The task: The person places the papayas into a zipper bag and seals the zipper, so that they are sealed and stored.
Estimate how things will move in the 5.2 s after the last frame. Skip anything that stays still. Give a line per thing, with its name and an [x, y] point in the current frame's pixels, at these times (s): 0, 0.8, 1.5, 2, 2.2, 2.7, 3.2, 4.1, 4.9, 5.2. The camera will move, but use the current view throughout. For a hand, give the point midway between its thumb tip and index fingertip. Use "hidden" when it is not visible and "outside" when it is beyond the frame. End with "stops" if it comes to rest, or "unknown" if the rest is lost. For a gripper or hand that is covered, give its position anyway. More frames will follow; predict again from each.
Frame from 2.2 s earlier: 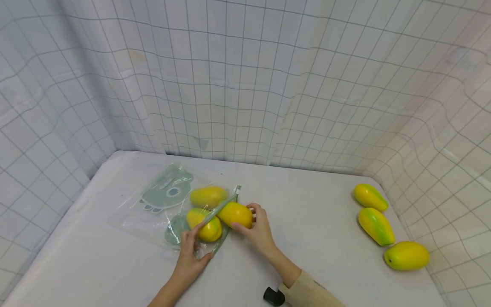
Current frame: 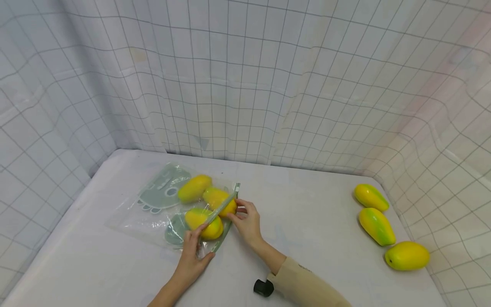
yellow papaya: [407, 256] [407, 256] [407, 256] [407, 256] [407, 256] [407, 256] [409, 254] [409, 253] [417, 252] [412, 233]
right hand: [223, 207] [221, 207] [260, 196] [328, 194] [350, 201] [385, 220] [403, 239] [404, 252] [409, 251] [405, 236]

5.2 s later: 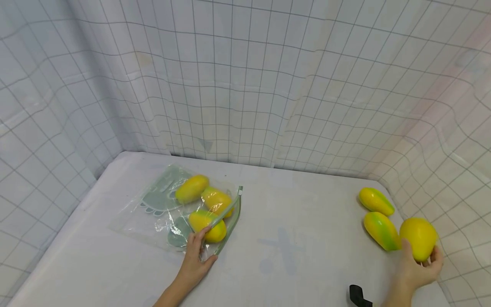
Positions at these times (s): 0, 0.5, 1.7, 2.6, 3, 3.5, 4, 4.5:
yellow papaya: [208, 226] [208, 226] [208, 226] [203, 222] [199, 219] [194, 215] [188, 211] [187, 211]
yellow papaya: [418, 238] [366, 209] [249, 225] [240, 229] [236, 228] [230, 226] [223, 222] [222, 221]
right hand: [412, 241] [360, 213] [246, 226] [236, 228] [232, 227] [224, 225] [222, 222] [227, 222]

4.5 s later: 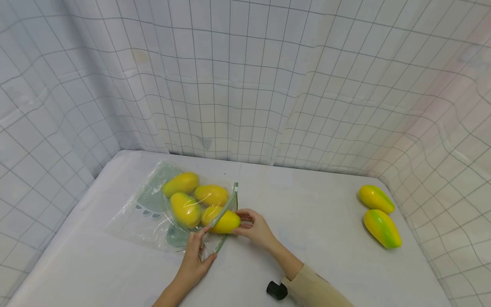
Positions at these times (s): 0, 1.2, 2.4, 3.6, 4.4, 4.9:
yellow papaya: [186, 210] [170, 206] stops
yellow papaya: [221, 220] [204, 216] stops
right hand: [227, 221] [213, 220] [280, 190] [390, 220] [384, 230] [381, 230]

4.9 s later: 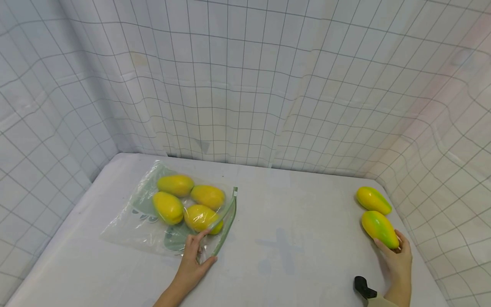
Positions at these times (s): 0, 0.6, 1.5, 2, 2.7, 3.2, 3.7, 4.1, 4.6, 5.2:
yellow papaya: [168, 208] [168, 208] [168, 208] [168, 208] [168, 208] [166, 207] [156, 203] [152, 202] [146, 201] [145, 201]
yellow papaya with green streak: [380, 229] [376, 226] [321, 211] [280, 217] [244, 229] [238, 228] [230, 225] [221, 221] [213, 222] [210, 222]
right hand: [378, 232] [375, 230] [319, 214] [279, 220] [243, 228] [237, 227] [228, 223] [222, 222] stops

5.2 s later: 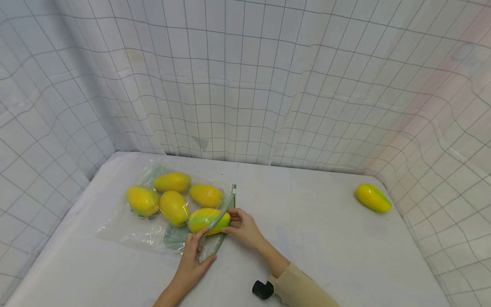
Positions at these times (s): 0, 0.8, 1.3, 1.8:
yellow papaya with green streak: [209, 221] [204, 218] [199, 218] [197, 218]

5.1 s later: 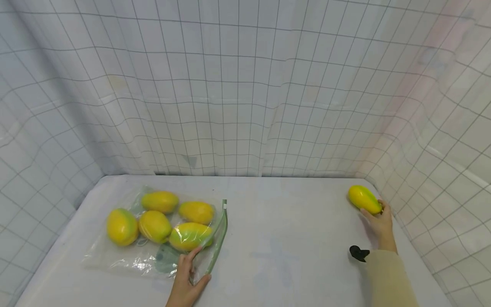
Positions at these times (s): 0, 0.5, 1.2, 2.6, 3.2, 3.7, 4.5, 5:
yellow papaya with green streak: [365, 200] [365, 199] [356, 191] [260, 217] [229, 245] [218, 254] [212, 252] [210, 252]
right hand: [363, 204] [365, 205] [356, 197] [264, 221] [234, 244] [221, 250] [213, 250] [211, 250]

